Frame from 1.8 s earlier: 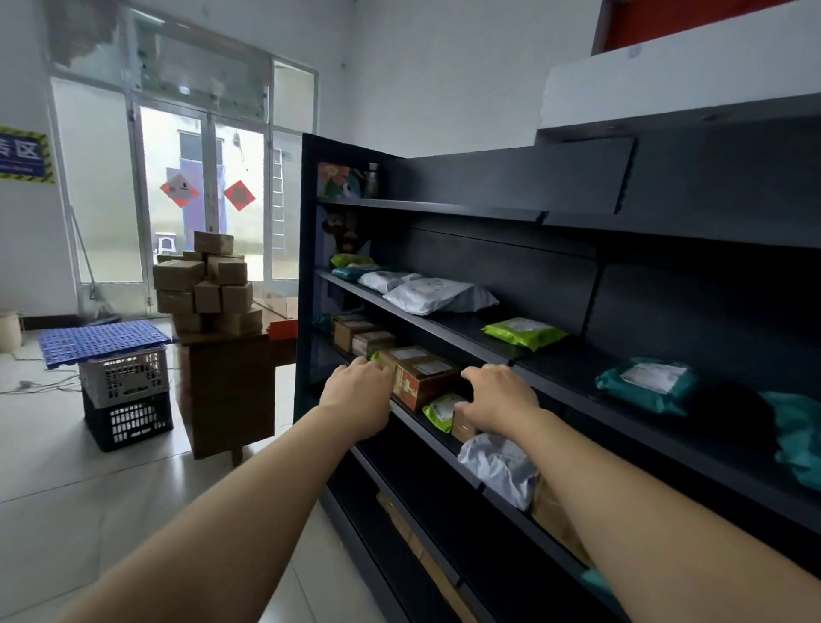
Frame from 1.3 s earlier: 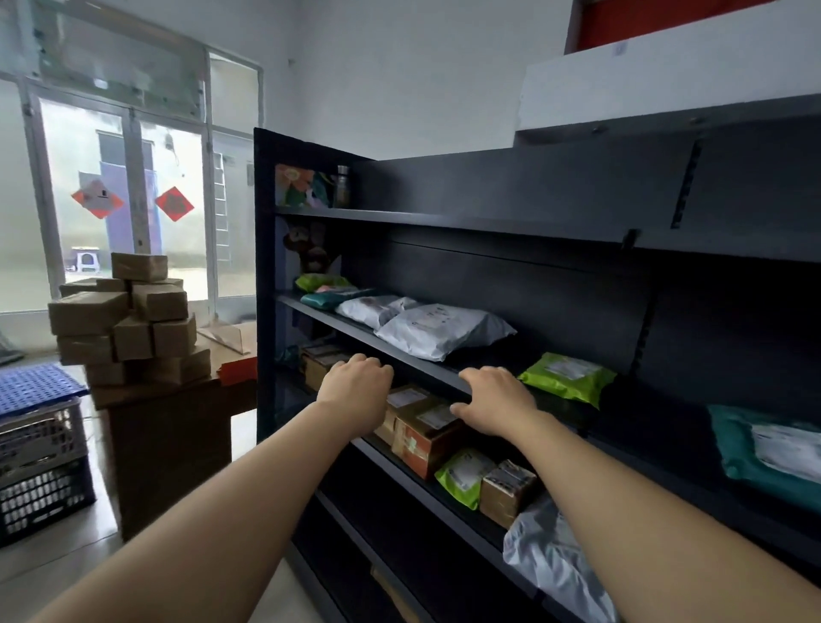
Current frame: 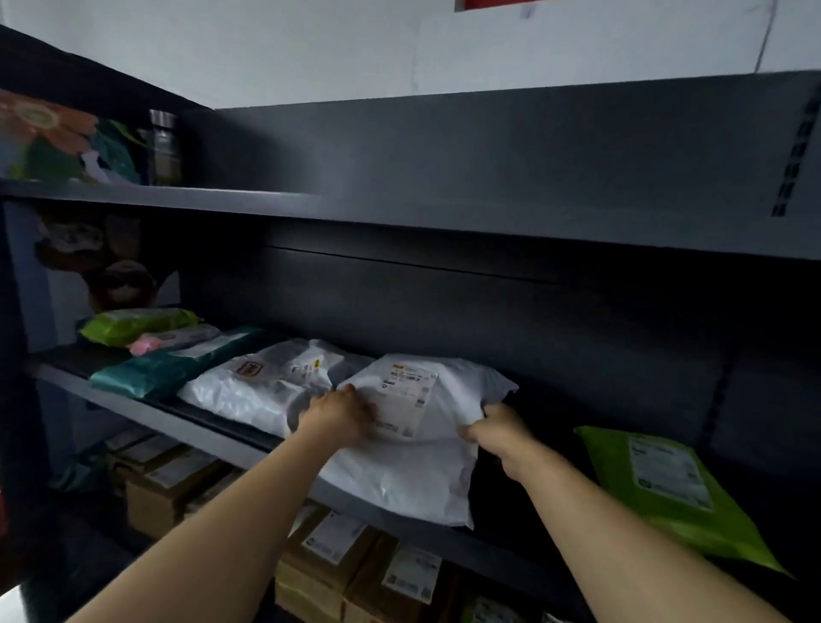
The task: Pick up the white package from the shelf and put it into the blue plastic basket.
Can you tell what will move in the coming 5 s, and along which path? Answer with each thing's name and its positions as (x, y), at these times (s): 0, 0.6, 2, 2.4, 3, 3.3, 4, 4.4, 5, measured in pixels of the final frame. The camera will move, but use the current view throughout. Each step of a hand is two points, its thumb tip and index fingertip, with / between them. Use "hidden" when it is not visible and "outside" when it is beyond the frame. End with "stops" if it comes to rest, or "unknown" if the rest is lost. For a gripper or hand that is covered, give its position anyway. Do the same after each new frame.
large white mailer bag: (413, 434) (437, 416) (462, 452) (462, 452) (462, 452) (462, 452) (462, 452) (462, 452) hidden
white package with red-bordered sticker: (267, 385) (267, 385) (265, 395) (257, 390) (229, 383) (205, 485) hidden hidden hidden
left hand: (370, 404)/(349, 401) (382, 399)/(372, 383) (228, 376)/(222, 377) (222, 378)/(224, 376) (181, 377)/(178, 356) (129, 472)/(142, 437) outside unknown
right hand: (464, 434)/(464, 423) (509, 429)/(495, 401) (303, 410)/(305, 406) (310, 403)/(328, 371) (310, 411)/(320, 369) (320, 525)/(338, 460) unknown

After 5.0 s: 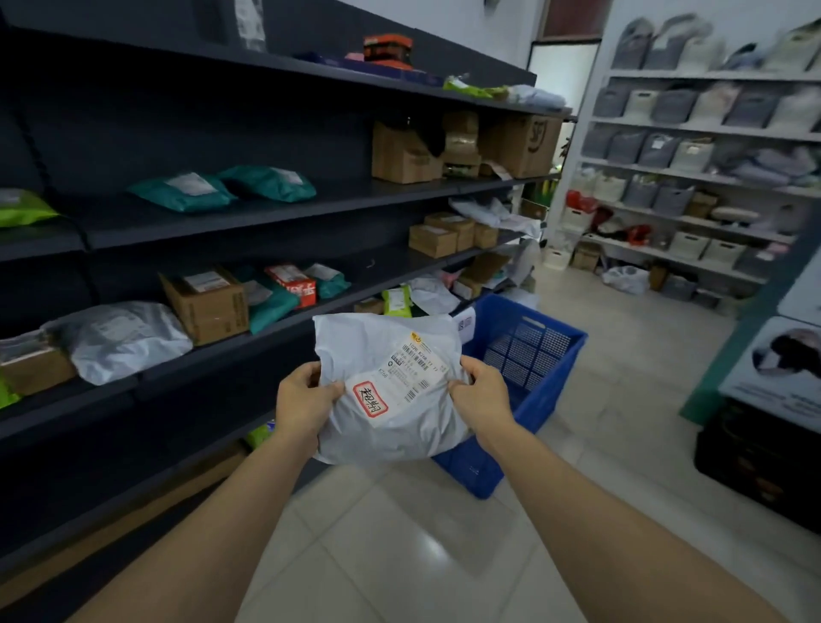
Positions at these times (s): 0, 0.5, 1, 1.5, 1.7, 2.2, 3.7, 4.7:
white package with red-bordered sticker: (389, 385) (487, 349) (534, 319) (553, 301) (547, 295) (537, 286) (495, 352) (476, 377)
left hand: (340, 384)/(336, 368) (455, 341)/(450, 331) (508, 315)/(505, 309) (532, 302)/(529, 297) (528, 298)/(524, 294) (521, 292)/(516, 290) (486, 364)/(483, 365) (481, 400)/(469, 396)
right hand: (458, 387)/(439, 371) (535, 346)/(524, 333) (569, 316)/(561, 308) (578, 298)/(571, 293) (568, 292)/(564, 287) (552, 287)/(546, 285) (506, 352)/(500, 353) (490, 383)/(486, 384)

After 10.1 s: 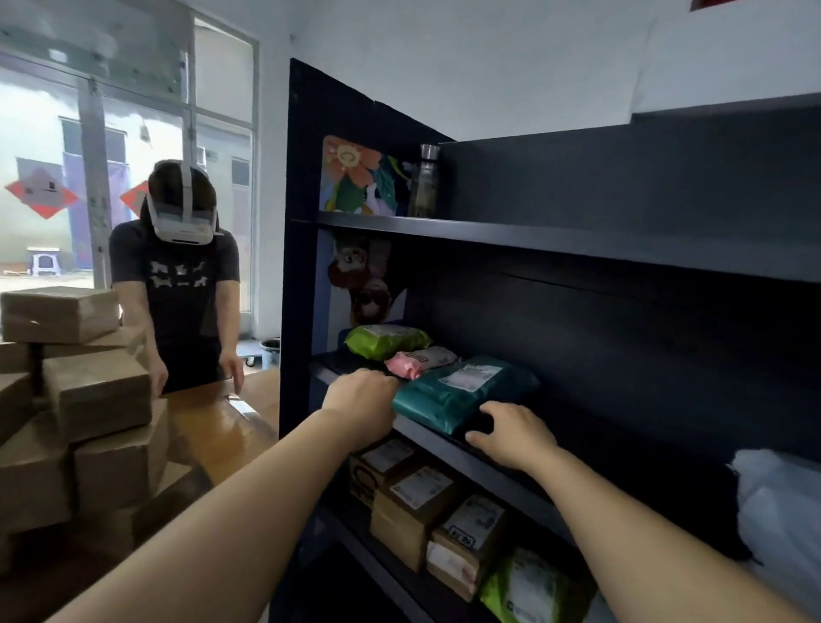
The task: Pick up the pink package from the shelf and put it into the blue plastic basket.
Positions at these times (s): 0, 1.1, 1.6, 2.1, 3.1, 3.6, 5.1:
long teal mailer bag: (462, 390) (476, 380) (479, 400) (479, 400) (479, 400) hidden hidden
small pink package: (421, 362) (421, 362) (434, 367) (446, 341) outside hidden hidden
left hand: (394, 405)/(392, 390) (450, 375)/(453, 371) (421, 360)/(422, 358) (417, 352)/(423, 335) outside unknown
right hand: (465, 431)/(483, 402) (504, 383)/(506, 375) (446, 362)/(447, 358) (449, 356)/(469, 338) outside unknown

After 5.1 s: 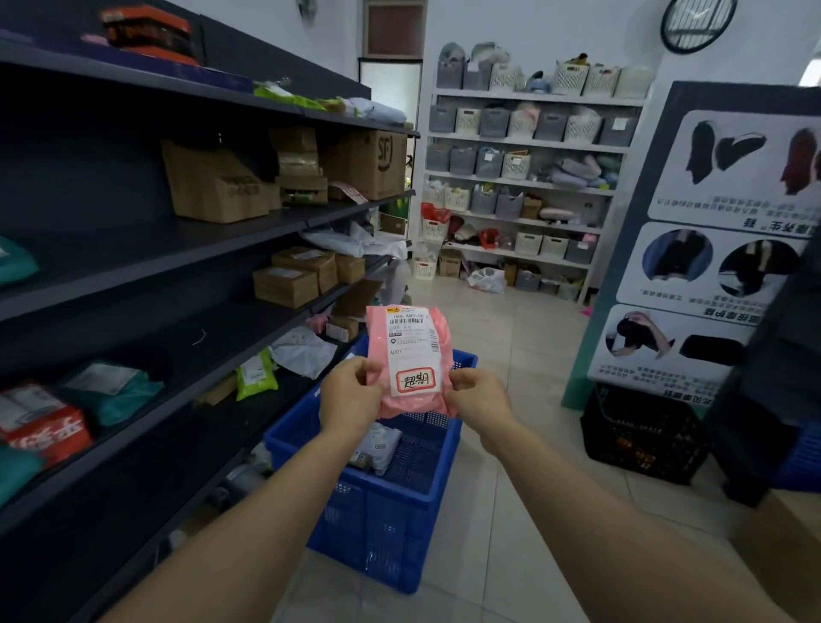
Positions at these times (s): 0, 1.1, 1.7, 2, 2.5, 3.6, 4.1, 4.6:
small pink package: (409, 360) (476, 307) (442, 299) (430, 305) (417, 331) (384, 412) (385, 406) (392, 371)
left hand: (385, 377)/(383, 368) (466, 319)/(464, 315) (436, 311)/(434, 309) (426, 316)/(422, 316) (414, 344)/(412, 344) (395, 423)/(386, 425) (394, 420)/(384, 421) (390, 404)/(378, 407)
right hand: (442, 385)/(440, 377) (493, 319)/(491, 317) (455, 305)/(454, 307) (442, 309)/(441, 310) (427, 331)/(426, 335) (395, 415)/(395, 417) (402, 413)/(395, 413) (400, 385)/(389, 386)

